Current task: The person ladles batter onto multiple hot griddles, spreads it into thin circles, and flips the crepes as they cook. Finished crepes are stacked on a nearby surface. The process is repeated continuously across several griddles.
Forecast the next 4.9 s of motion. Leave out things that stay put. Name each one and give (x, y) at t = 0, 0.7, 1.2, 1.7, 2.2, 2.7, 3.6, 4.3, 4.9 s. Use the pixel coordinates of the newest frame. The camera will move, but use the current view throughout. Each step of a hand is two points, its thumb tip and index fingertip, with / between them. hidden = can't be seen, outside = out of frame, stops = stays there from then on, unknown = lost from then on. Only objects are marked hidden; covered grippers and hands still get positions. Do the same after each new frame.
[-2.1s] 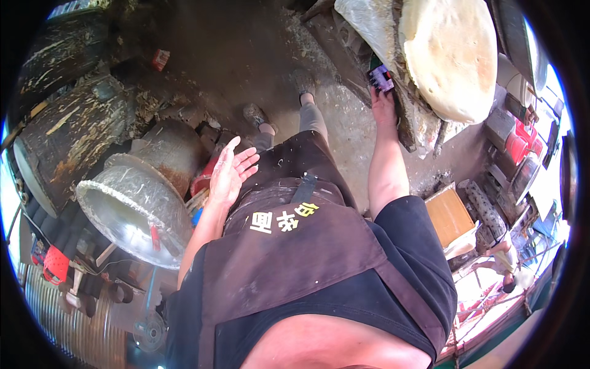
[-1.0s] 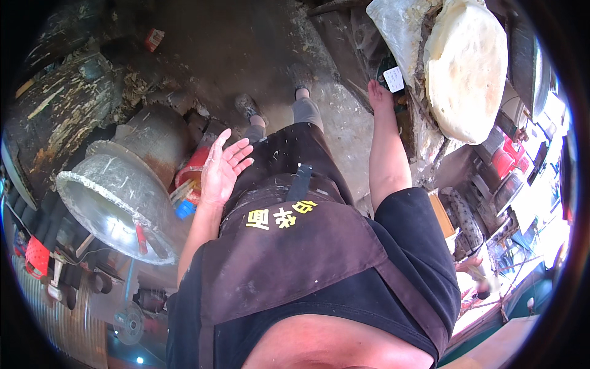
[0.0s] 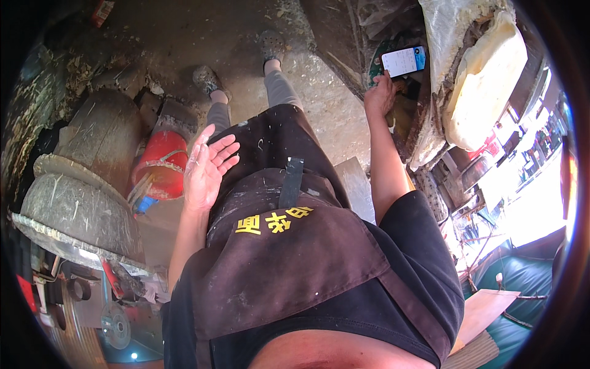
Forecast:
metal ladle with red grip: (111, 275) (111, 275) (111, 275) (111, 275) (111, 275) (111, 275) (97, 237) (87, 270) (96, 235)
long flat spreader stick: hidden hidden hidden hidden hidden hidden (65, 269) (46, 314) (37, 269)
right hand: (375, 87)/(376, 80) (375, 78)/(374, 72) (368, 91)/(368, 85) (380, 83)/(380, 75) (354, 122)/(352, 113) (275, 49)/(259, 40) (78, 292)/(72, 268) (68, 331)/(53, 313) (58, 290)/(43, 272)

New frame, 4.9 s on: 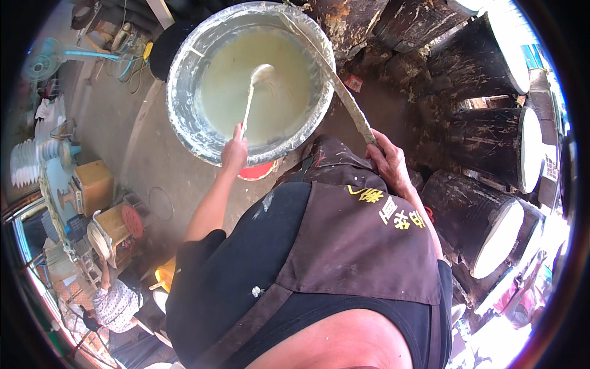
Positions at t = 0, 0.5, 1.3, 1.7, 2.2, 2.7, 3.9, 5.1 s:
metal ladle with red grip: (249, 103) (271, 136) (293, 139) (211, 96) (254, 80) outside outside outside
long flat spreader stick: (341, 90) (331, 92) (343, 133) (340, 92) (325, 44) outside outside outside
left hand: (249, 143)/(242, 130) (251, 160)/(253, 142) (273, 180)/(291, 169) (229, 188)/(228, 154) (251, 123)/(255, 104) (313, 2)/outside outside outside
right hand: (370, 149)/(368, 133) (365, 150)/(364, 130) (388, 176)/(383, 156) (396, 148)/(386, 125) (374, 90)/(364, 66) (421, 51)/(416, 26) outside outside

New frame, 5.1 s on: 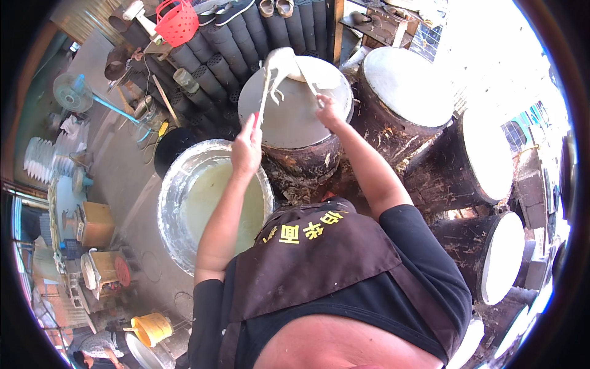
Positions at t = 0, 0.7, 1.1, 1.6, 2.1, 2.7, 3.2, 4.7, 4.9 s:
metal ladle with red grip: (265, 92) (242, 117) (247, 104) (252, 143) (255, 156) (208, 138) (195, 209) (181, 213) (197, 212)
long flat spreader stick: (308, 81) (296, 76) (292, 75) (277, 88) (274, 89) (273, 86) (281, 108) (268, 139) (303, 142)
left hand: (255, 129)/(249, 114) (250, 167)/(240, 155) (247, 153)/(234, 136) (256, 181)/(255, 177) (254, 200)/(258, 192) (225, 232)/(236, 206) (219, 254)/(223, 235) (189, 253)/(197, 235) (197, 247)/(207, 232)
right hand: (321, 108)/(319, 99) (317, 98)/(313, 91) (320, 97)/(311, 88) (312, 102)/(300, 93) (313, 98)/(299, 91) (317, 88)/(303, 85) (322, 90)/(312, 91) (294, 173)/(292, 161) (331, 179)/(328, 166)

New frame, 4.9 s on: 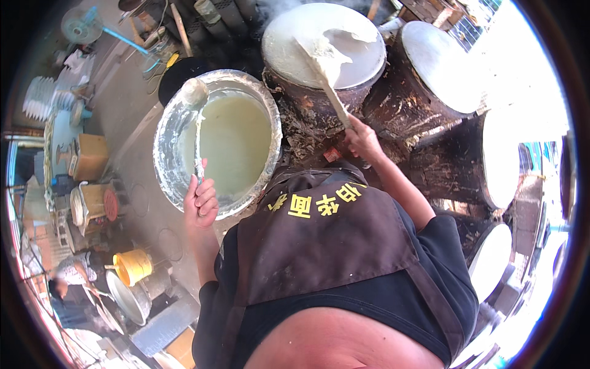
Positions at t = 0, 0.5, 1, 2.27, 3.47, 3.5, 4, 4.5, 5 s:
metal ladle with red grip: (198, 138) (199, 140) (213, 143) (321, 63) (329, 47) (337, 52) (339, 9) outside (451, 31)
long flat spreader stick: (325, 85) (348, 74) (359, 65) (342, 47) (355, 55) (347, 61) (362, 43) (345, 87) (465, 69)
left hand: (192, 178)/(205, 162) (193, 179)/(208, 164) (206, 184)/(220, 168) (305, 86)/(320, 84) (336, 77)/(328, 64) (347, 79)/(340, 69) (312, 45)/(337, 43) (314, 20)/(338, 22) (436, 39)/(442, 46)
right hand: (347, 130)/(346, 115) (368, 105)/(362, 91) (383, 87)/(376, 76) (357, 75)/(350, 58) (360, 102)/(362, 84) (354, 103)/(357, 85) (375, 83)/(370, 64) (364, 137)/(362, 111) (458, 126)/(468, 107)

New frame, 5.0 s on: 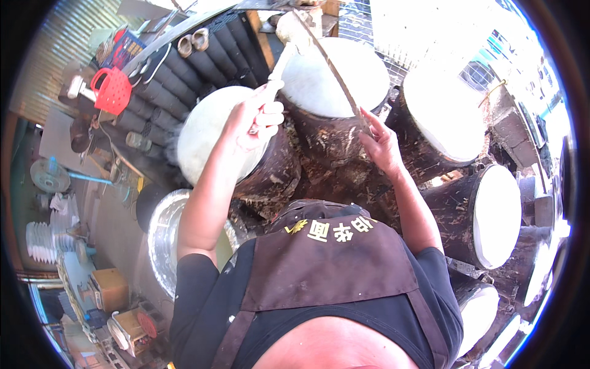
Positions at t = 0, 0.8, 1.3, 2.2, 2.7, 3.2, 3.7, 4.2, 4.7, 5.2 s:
metal ladle with red grip: (282, 63) (300, 10) (201, 59) hidden hidden hidden (156, 245) (162, 255) (163, 249) (165, 250)
long flat spreader stick: (336, 74) (377, 88) (381, 84) (358, 66) (337, 65) (325, 71) (324, 75) (340, 62) (326, 59) (315, 84)
left hand: (271, 89)/(285, 85) (298, 48)/(292, 30) (199, 119)/(205, 99) (169, 264)/(169, 270) (168, 248)/(169, 254) (167, 246)/(169, 249) (169, 258)/(168, 254) (173, 263)/(172, 254) (170, 261)/(169, 245) (174, 265)/(173, 247)
right hand: (363, 136)/(363, 108) (389, 138)/(388, 119) (383, 124)/(384, 108) (374, 99)/(370, 85) (364, 94)/(356, 81) (359, 97)/(348, 85) (367, 95)/(353, 82) (373, 80)/(360, 70) (360, 73)/(348, 65) (367, 87)/(353, 82)

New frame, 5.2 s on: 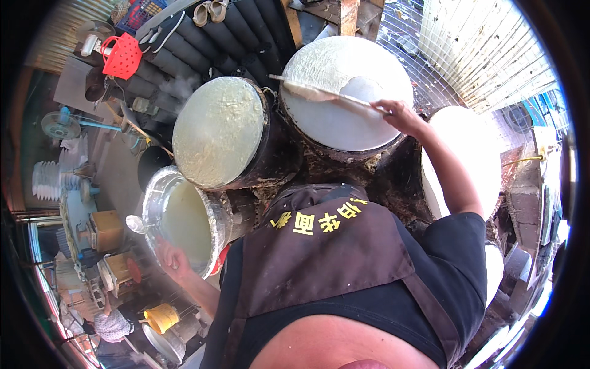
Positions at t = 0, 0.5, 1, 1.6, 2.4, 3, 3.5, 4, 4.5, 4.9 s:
metal ladle with red grip: (148, 234) (152, 241) (156, 233) (156, 220) (166, 223) (160, 222) (146, 166) (350, 101) (315, 114) (292, 151)
long flat spreader stick: (328, 93) (336, 108) (375, 136) (332, 134) (369, 133) (393, 120) (391, 91) (397, 77) (411, 85) (404, 89)
left hand: (155, 248)/(156, 233) (160, 258)/(162, 242) (161, 251)/(166, 235) (156, 239)/(166, 227) (162, 243)/(174, 230) (159, 244)/(172, 231) (142, 224)/(160, 202) (313, 133)/(332, 130) (291, 143)/(300, 138) (264, 190)/(276, 179)
right hand: (387, 113)/(373, 103) (397, 118)/(384, 109) (433, 162)/(425, 149) (337, 187)/(343, 169) (381, 191)/(384, 171) (395, 171)/(400, 155) (398, 131)/(402, 118) (398, 119)/(399, 104) (399, 130)/(401, 110) (400, 134)/(398, 114)

